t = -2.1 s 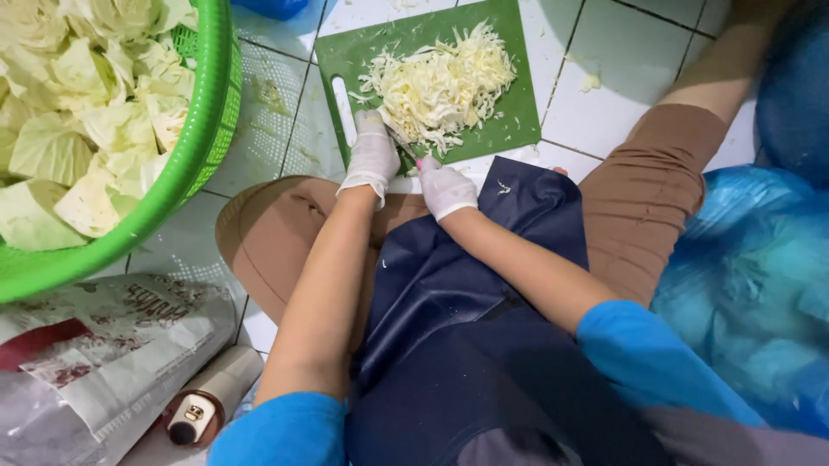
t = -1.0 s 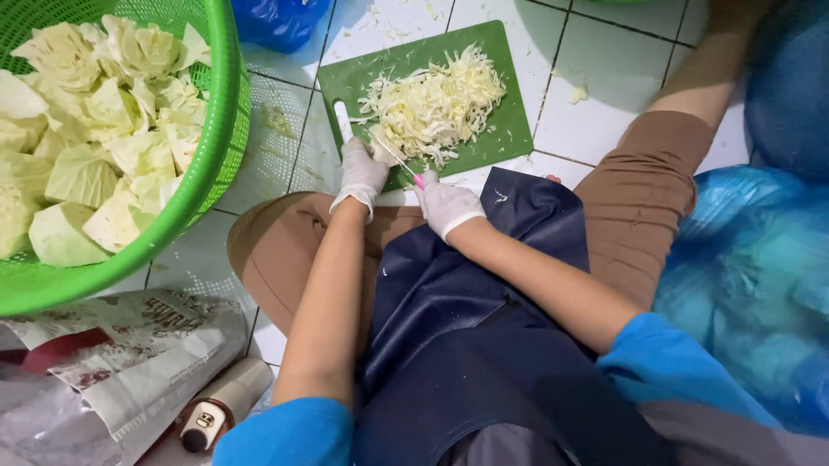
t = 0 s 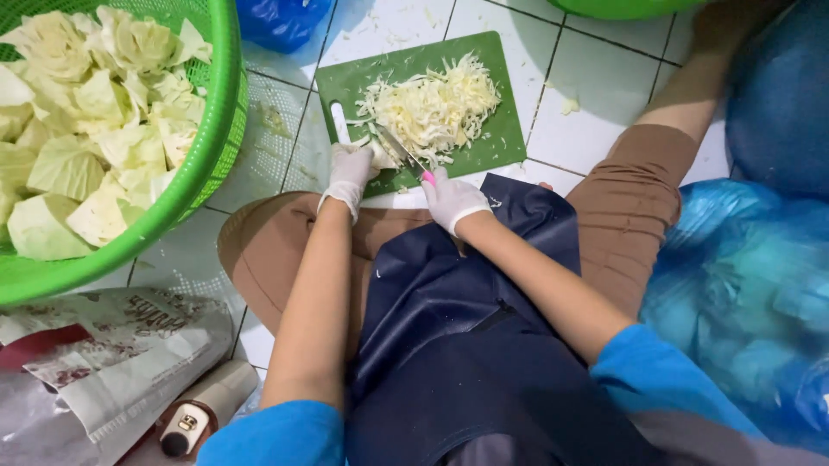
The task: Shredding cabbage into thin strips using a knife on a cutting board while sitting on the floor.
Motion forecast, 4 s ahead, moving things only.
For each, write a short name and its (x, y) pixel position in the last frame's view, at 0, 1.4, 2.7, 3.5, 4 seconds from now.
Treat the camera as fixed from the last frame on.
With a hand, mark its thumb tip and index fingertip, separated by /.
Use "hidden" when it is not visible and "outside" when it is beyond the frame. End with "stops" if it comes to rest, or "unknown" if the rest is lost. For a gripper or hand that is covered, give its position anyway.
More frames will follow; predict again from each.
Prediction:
knife with pink handle: (408, 155) (403, 154) (425, 128) (431, 138) (470, 127)
left hand: (373, 152)/(361, 152) (372, 147)/(364, 136) (378, 140)/(383, 122) (376, 162)/(375, 156) (387, 155)/(390, 149)
right hand: (425, 181)/(440, 181) (422, 184)/(432, 176) (439, 163)/(449, 163) (449, 167)/(452, 166) (472, 165)/(485, 146)

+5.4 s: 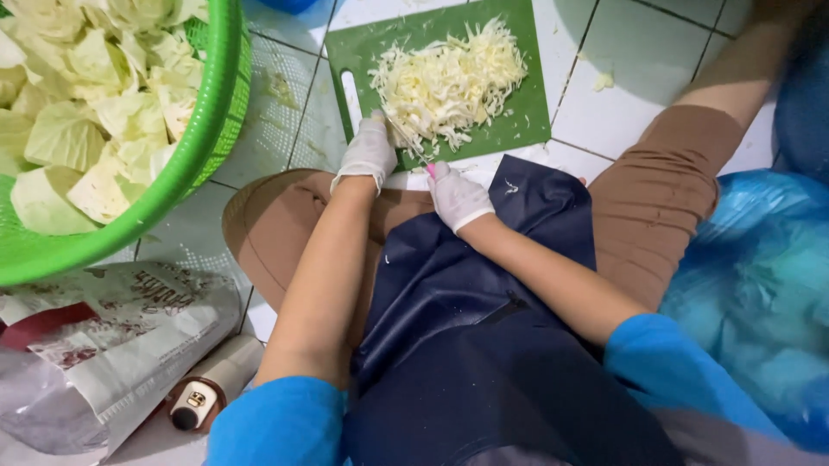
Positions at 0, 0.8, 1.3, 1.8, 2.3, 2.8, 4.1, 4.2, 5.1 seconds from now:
knife with pink handle: (413, 150) (415, 138) (415, 147) (417, 145) (410, 147) (412, 141) (461, 138) (462, 125) (553, 86)
left hand: (385, 146)/(383, 124) (384, 139)/(389, 119) (384, 130)/(383, 124) (391, 126)/(385, 119) (379, 129)/(378, 130) (385, 129)/(382, 129) (378, 137)/(370, 131) (378, 136)/(377, 135) (348, 130)/(340, 129)
right hand: (427, 180)/(441, 179) (432, 167)/(443, 161) (429, 174)/(447, 175) (432, 173)/(447, 171) (427, 172)/(446, 174) (427, 163)/(445, 166) (468, 163)/(482, 167) (473, 159)/(485, 162) (541, 125)/(551, 114)

